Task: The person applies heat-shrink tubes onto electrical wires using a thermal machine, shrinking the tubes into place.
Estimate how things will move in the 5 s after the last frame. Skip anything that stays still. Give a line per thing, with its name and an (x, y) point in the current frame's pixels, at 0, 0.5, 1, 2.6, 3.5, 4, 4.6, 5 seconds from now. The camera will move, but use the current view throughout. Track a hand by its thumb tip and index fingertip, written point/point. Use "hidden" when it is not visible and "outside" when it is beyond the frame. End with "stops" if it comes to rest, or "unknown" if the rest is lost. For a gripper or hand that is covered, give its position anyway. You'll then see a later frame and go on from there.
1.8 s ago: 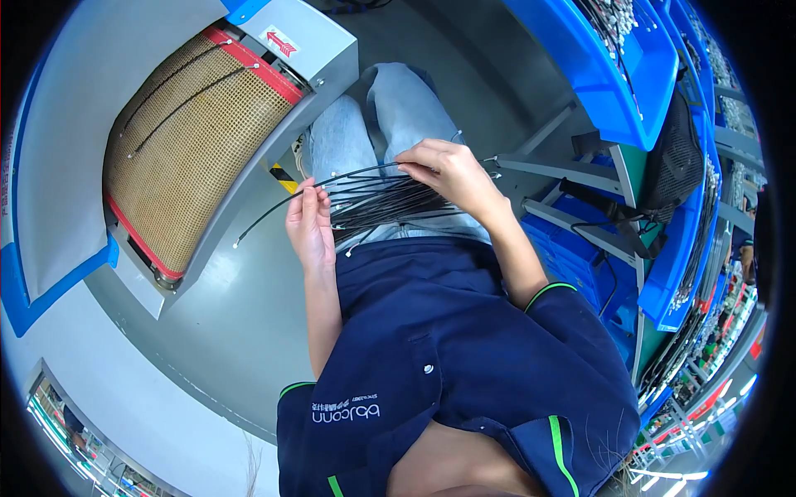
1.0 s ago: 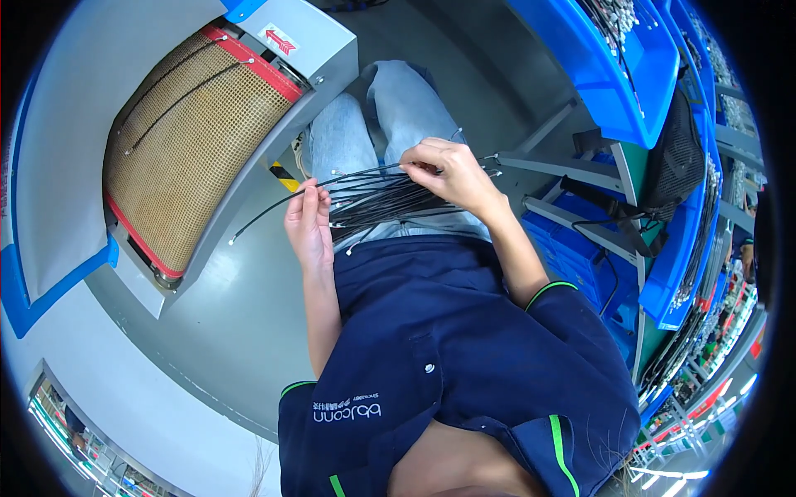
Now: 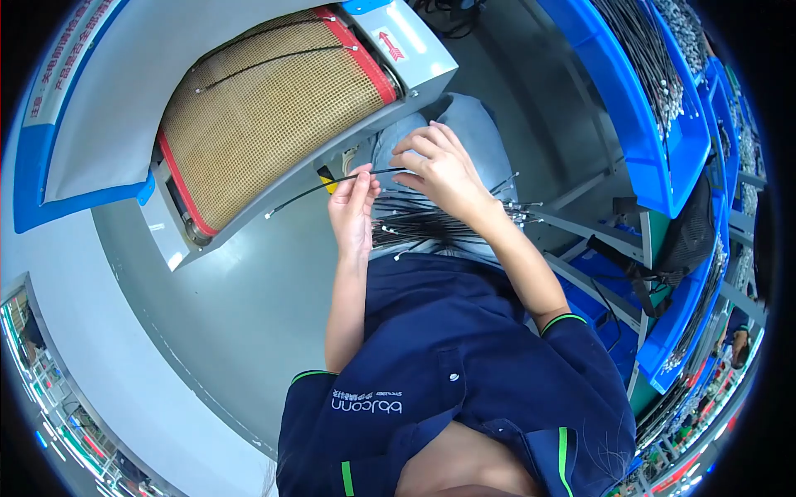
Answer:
black wire with metal terminals: (348, 178) (283, 120) (278, 97) (346, 68) stops
black wire with metal terminals: hidden hidden hidden (516, 192) (549, 187) (549, 189) (551, 193) (513, 180)
left hand: (362, 172)/(367, 163) (355, 183)/(359, 175) (399, 305)/(417, 288) (466, 190)/(462, 178) (503, 194)/(501, 183) (504, 192)/(504, 184) (501, 191)/(510, 185) (474, 187)/(478, 180)
right hand: (401, 176)/(401, 164) (301, 111)/(303, 104) (292, 102)/(291, 90) (528, 192)/(525, 185) (533, 191)/(533, 183) (522, 193)/(520, 185) (529, 195)/(529, 187) (544, 186)/(541, 178)

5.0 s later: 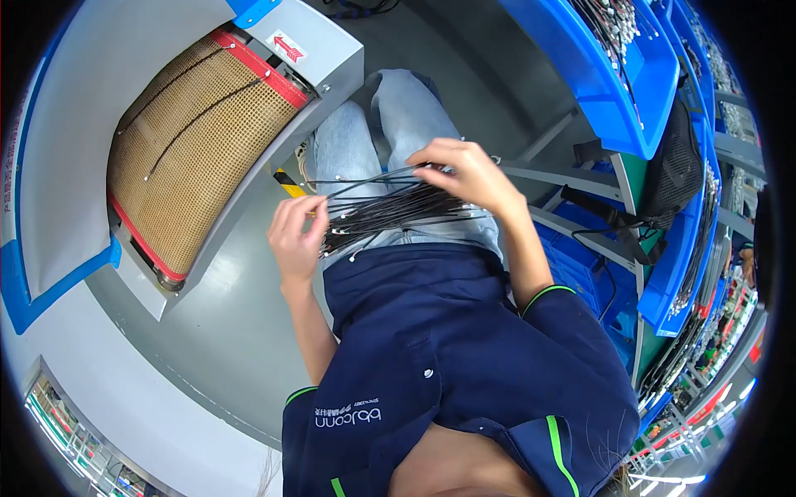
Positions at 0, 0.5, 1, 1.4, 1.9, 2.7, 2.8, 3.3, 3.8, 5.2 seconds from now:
black wire with metal terminals: (371, 180) (343, 169) (325, 187) (322, 188) (323, 189) (321, 193) (320, 192) (317, 194) (307, 190) (157, 166)
left hand: (324, 203)/(321, 196) (329, 198)/(319, 177) (303, 197)/(304, 186) stops
right hand: (418, 174)/(413, 164) (392, 175)/(393, 167) (413, 171)/(408, 161) (417, 168)/(412, 159) (421, 173)/(420, 166) (417, 174)/(418, 169) (417, 173)/(417, 168) (412, 181)/(412, 174) (418, 153)/(410, 143) (127, 180)/(128, 175)

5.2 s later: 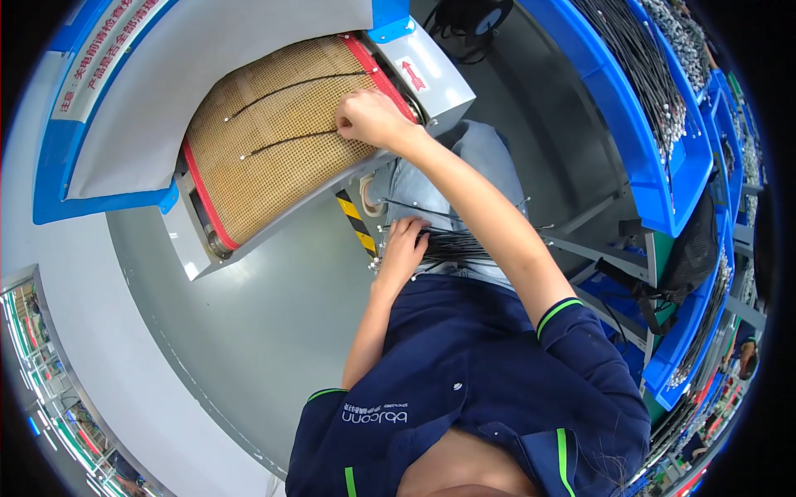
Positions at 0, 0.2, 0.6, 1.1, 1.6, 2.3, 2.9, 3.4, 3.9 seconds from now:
black wire with metal terminals: (316, 134) (324, 131) (381, 127) stops
black wire with metal terminals: (429, 211) (429, 211) (429, 211) (527, 213) (559, 225) (564, 223) (554, 222) stops
left hand: (425, 235)/(425, 223) (434, 233)/(435, 222) (453, 217)/(454, 207) (476, 210)/(475, 197) (524, 228)/(522, 223) (528, 226)/(533, 220) (514, 221)/(519, 214) stops
right hand: (346, 128)/(349, 124) (361, 132)/(365, 125) (506, 200)/(506, 195) (542, 212)/(538, 209) (545, 227)/(542, 216) (550, 226)/(546, 219) (545, 222)/(543, 217) stops

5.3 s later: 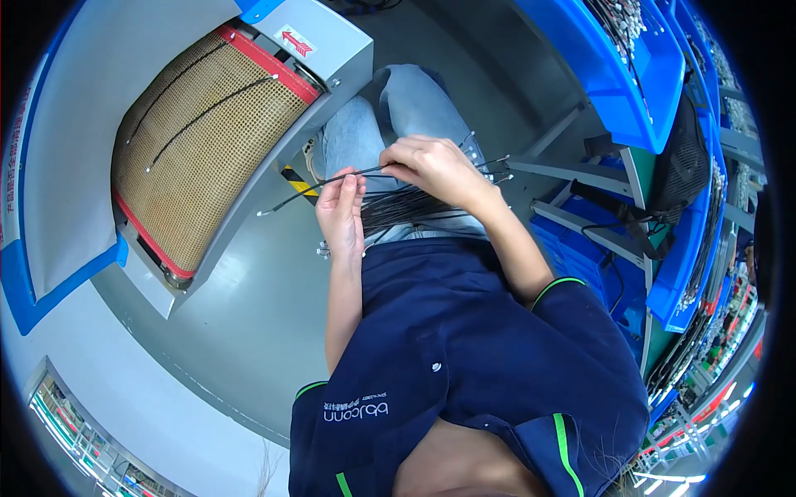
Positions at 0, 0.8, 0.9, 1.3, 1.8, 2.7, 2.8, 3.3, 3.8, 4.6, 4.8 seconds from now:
black wire with metal terminals: (348, 175) (331, 176) (332, 176) (332, 177) (329, 178) (327, 180) (326, 181) (329, 177) (302, 179) (194, 138) (205, 133)
left hand: (348, 177)/(347, 164) (315, 185)/(316, 174) unknown
right hand: (390, 169)/(391, 159) (428, 159)/(431, 151) (429, 158)/(432, 150) (428, 161)/(431, 154) (426, 155)/(427, 148) (426, 155)/(430, 151) (426, 158)/(430, 154) (428, 154)/(420, 142) (285, 202)/(285, 191) (120, 173)/(123, 165) (138, 161)/(142, 152)

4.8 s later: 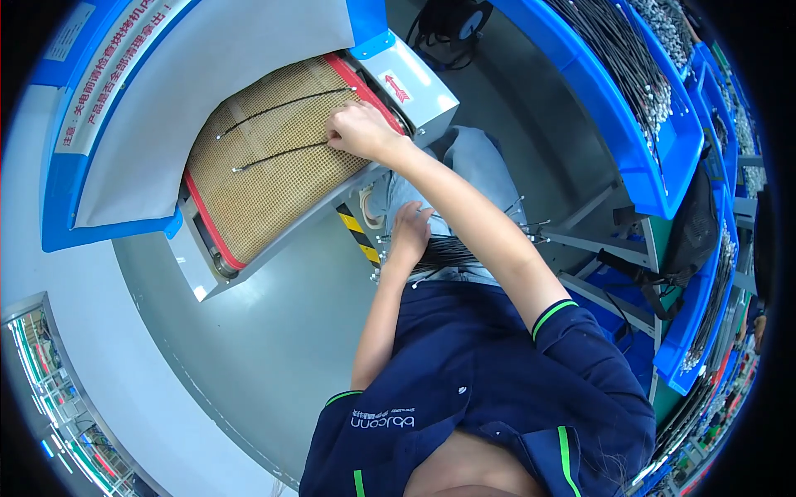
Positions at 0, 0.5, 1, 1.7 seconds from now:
black wire with metal terminals: (308, 147) (326, 146) stops
black wire with metal terminals: hidden (497, 212) (527, 198) (520, 209)
left hand: (425, 224)/(430, 208) (469, 210)/(468, 206) (495, 210)/(493, 209) (486, 214)/(482, 216)
right hand: (336, 141)/(341, 137) (503, 192)/(501, 187) (549, 198)/(545, 191) (567, 215)/(563, 208)

